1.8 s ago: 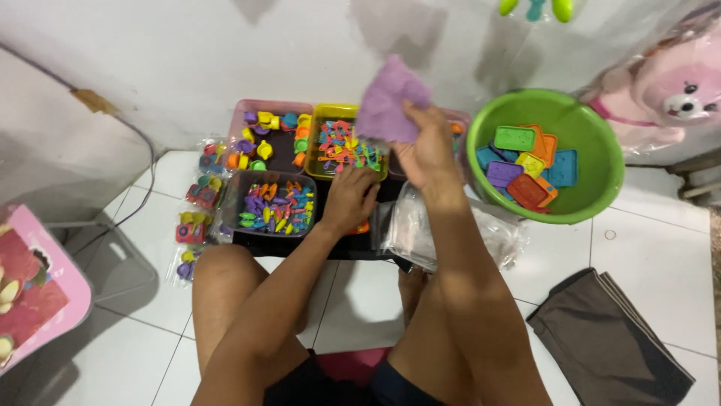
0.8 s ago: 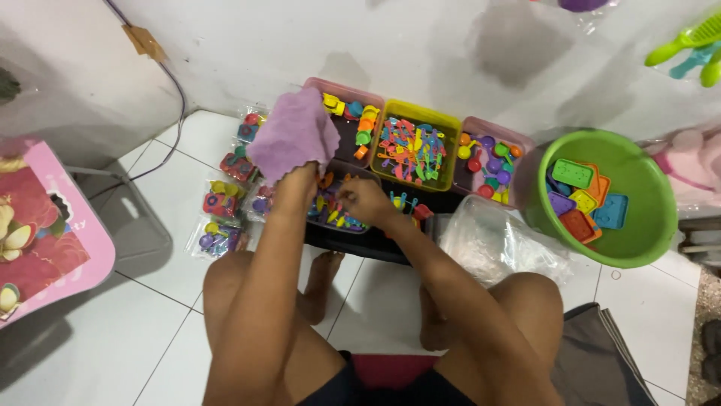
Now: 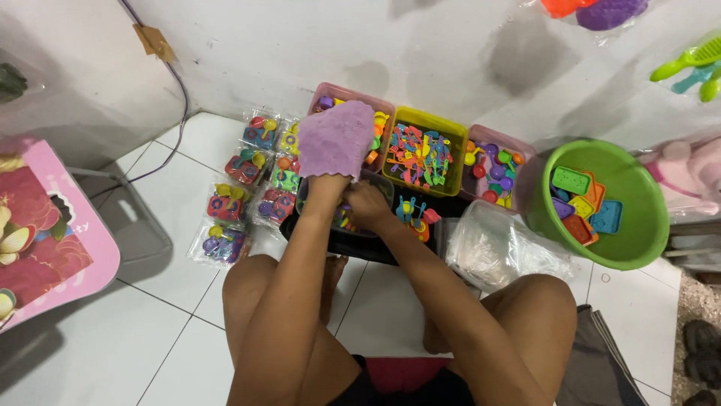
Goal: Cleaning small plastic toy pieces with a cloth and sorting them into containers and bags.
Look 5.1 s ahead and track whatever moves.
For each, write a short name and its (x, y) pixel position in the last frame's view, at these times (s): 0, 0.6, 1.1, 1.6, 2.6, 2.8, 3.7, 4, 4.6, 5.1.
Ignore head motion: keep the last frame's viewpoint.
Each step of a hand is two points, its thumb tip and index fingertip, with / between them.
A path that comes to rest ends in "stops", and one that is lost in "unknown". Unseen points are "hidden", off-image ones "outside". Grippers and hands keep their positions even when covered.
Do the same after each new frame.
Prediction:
purple cleaning cloth: (336, 139) (347, 125) (429, 143) (460, 136) (458, 141) (462, 148) (455, 143) (452, 145) (455, 141) (453, 138)
small purple toy utensil: hidden (379, 175) (455, 140) hidden hidden hidden hidden hidden hidden hidden
left hand: (348, 177)/(345, 163) (352, 120)/(341, 110) (408, 118)/(419, 115) (444, 89)/(476, 106) (436, 114)/(457, 138) (441, 105)/(468, 132) (434, 108)/(455, 121) (431, 109)/(440, 108) (429, 107)/(454, 125) (429, 124)/(442, 140)
right hand: (342, 210)/(345, 199) (389, 173)/(383, 164) (464, 136)/(460, 128) (475, 146)/(467, 145) (471, 152)/(460, 153) (489, 141)/(475, 142) (477, 143)/(464, 146) (485, 141)/(473, 141) (480, 144)/(469, 143) (476, 144)/(468, 143)

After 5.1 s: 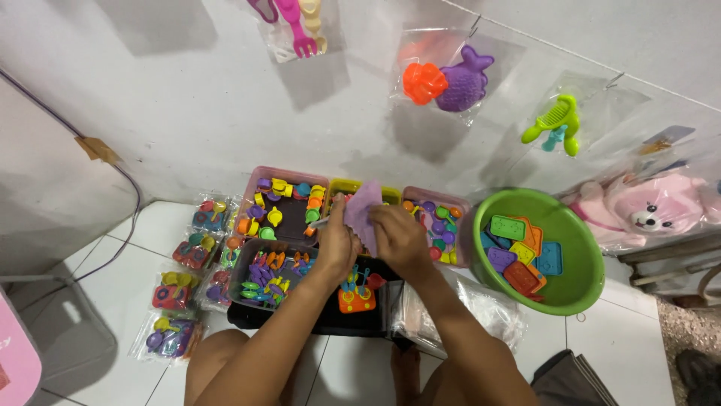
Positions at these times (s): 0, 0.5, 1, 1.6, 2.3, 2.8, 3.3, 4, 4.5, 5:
left hand: (337, 201)/(354, 214) (334, 191)/(354, 207) (339, 198)/(362, 210) (343, 194)/(365, 208) (340, 195)/(362, 205) (339, 205)/(360, 211) (337, 195)/(358, 210) (341, 200)/(370, 207) (336, 203)/(358, 207) (347, 192)/(377, 201)

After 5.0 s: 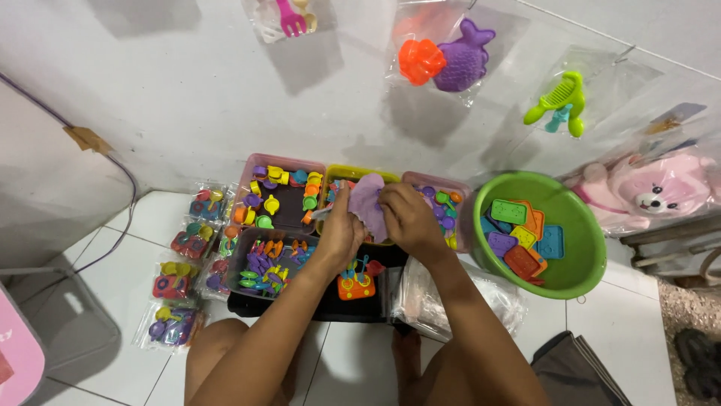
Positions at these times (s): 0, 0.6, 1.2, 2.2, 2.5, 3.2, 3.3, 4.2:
purple cleaning cloth: (366, 202) (368, 217) (365, 201) (365, 198) (367, 193) (372, 197) (366, 192) (278, 170)
left hand: (345, 178)/(377, 187) (354, 177)/(367, 205) (341, 181)/(346, 216) (334, 177)/(352, 203) (341, 182)/(359, 206) (341, 163)/(357, 164) (331, 164)/(350, 176) (241, 141)/(263, 146)
right hand: (381, 203)/(379, 203) (376, 203)/(372, 204) (374, 207)/(369, 207) (378, 210)/(368, 212) (373, 206)/(370, 208) (397, 206)/(409, 191) (402, 207)/(410, 194) (344, 266)/(354, 263)

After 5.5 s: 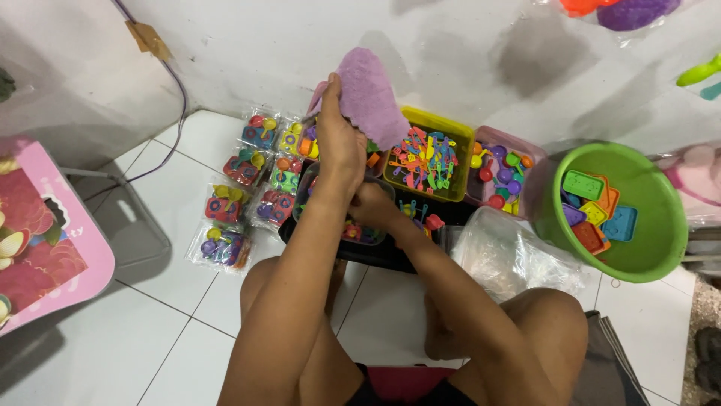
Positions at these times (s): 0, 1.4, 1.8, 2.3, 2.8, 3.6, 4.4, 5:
purple cleaning cloth: (368, 98) (456, 153) (454, 157) (447, 159) (450, 159) (456, 161) stops
small yellow toy utensil: hidden (472, 143) (464, 151) (465, 156) (470, 148) (461, 157) (471, 151) (471, 146)
left hand: (331, 82)/(356, 74) (455, 122)/(457, 134) (449, 123)/(451, 127) (430, 129)/(440, 141) (434, 123)/(451, 138) (464, 129)/(449, 152) (465, 121)/(455, 150) (442, 130)/(453, 147)
right hand: (347, 207)/(350, 203) (470, 155)/(471, 149) (467, 163)/(464, 160) (470, 164)/(465, 162) (476, 157)/(472, 158) (468, 168)/(462, 170) (477, 158)/(472, 157) (479, 153)/(472, 152)

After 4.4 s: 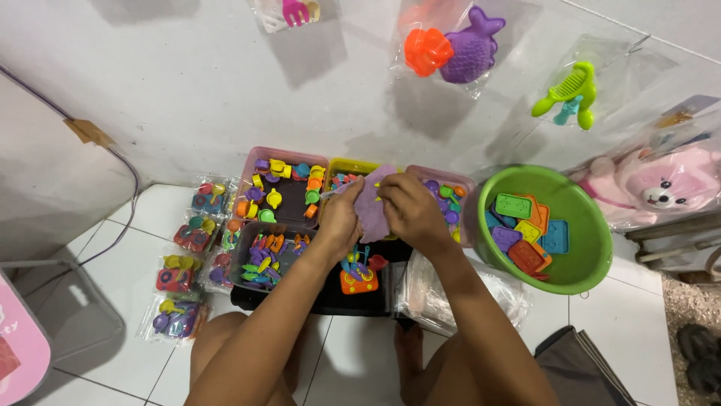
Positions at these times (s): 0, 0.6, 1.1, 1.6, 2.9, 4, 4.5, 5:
left hand: (367, 166)/(367, 192) (352, 175)/(366, 189) (346, 171)/(363, 180) (353, 168)/(367, 180) (357, 177)/(361, 194) (348, 175)/(361, 188) (352, 165)/(369, 176) (351, 174)/(363, 185)
right hand: (384, 197)/(379, 197) (385, 193)/(378, 193) (372, 205)/(362, 207) (378, 197)/(371, 195) (376, 199)/(368, 199) (378, 204)/(370, 207) (387, 194)/(382, 196) (377, 202)/(371, 202)

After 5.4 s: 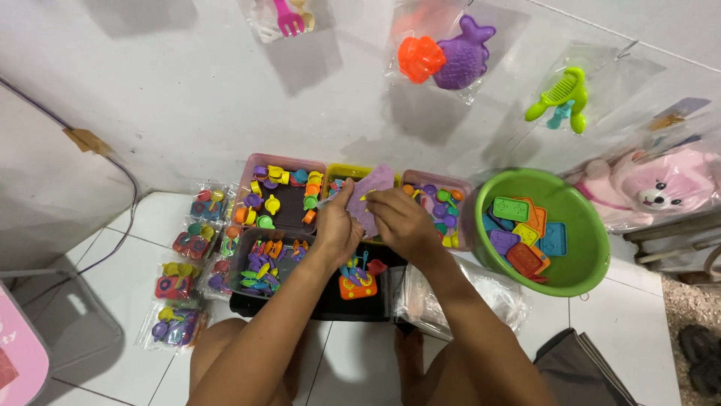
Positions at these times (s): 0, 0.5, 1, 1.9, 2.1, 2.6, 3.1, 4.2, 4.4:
purple cleaning cloth: (367, 195) (367, 199) (366, 192) (366, 197) (367, 195) (369, 199) (368, 193) (339, 195) (317, 206)
small yellow toy utensil: (365, 198) (378, 187) (364, 201) (373, 186) (372, 190) (380, 184) (364, 198) (383, 206) (351, 252)
left hand: (348, 179)/(360, 191) (347, 176)/(364, 185) (344, 178)/(359, 186) (350, 173)/(365, 184) (347, 178)/(363, 187) (349, 175)/(366, 187) (345, 180)/(361, 189) (312, 176)/(328, 177) (319, 179)/(311, 193)
right hand: (374, 206)/(367, 207) (386, 196)/(380, 195) (373, 209)/(365, 211) (381, 198)/(374, 197) (378, 202)/(371, 204) (385, 195)/(380, 197) (371, 207)/(364, 211) (387, 213)/(386, 201) (358, 248)/(355, 238)

